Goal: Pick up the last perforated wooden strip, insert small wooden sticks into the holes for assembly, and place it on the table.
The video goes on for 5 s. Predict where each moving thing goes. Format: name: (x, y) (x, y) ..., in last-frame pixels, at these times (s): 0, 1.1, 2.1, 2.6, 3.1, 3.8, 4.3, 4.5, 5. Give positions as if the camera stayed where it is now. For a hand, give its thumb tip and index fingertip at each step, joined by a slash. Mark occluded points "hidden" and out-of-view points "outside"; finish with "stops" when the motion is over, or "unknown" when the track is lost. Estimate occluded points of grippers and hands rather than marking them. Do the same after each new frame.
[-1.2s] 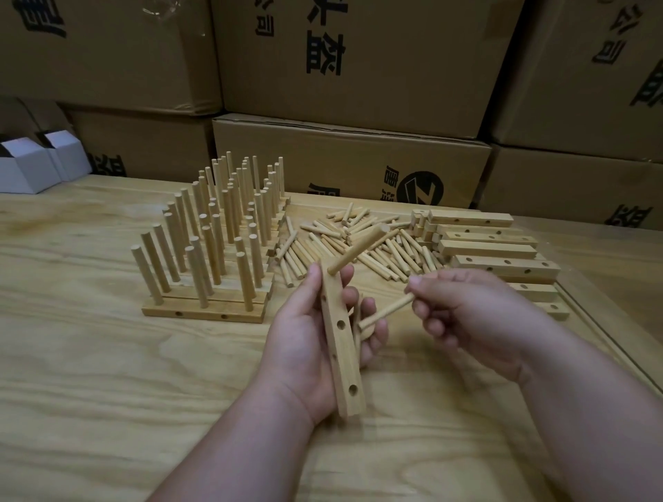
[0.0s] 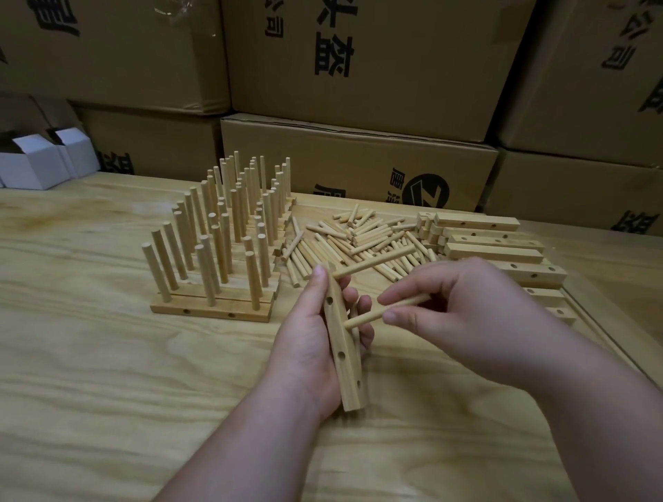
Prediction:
perforated wooden strip: (343, 342) (346, 337) (323, 334) stops
small wooden stick: (386, 309) (379, 308) (356, 292) (354, 292) (355, 295) (356, 299) stops
small wooden stick: (356, 335) (369, 344) (387, 339) (392, 344) (392, 348) (382, 354) stops
left hand: (327, 261)/(353, 277) (323, 259)/(365, 273) (289, 266)/(326, 269) (289, 265)/(325, 270) (288, 267)/(326, 273) (286, 268)/(323, 276) (290, 270)/(327, 279) (288, 269)/(326, 278) (282, 270)/(322, 277)
right hand: (375, 316)/(372, 310) (353, 320)/(359, 336) (379, 345)/(378, 344) (381, 354)/(381, 352) (379, 360)/(381, 356) (368, 352)/(373, 358) (367, 354)/(374, 368) (371, 353)/(373, 369) (361, 352)/(364, 362)

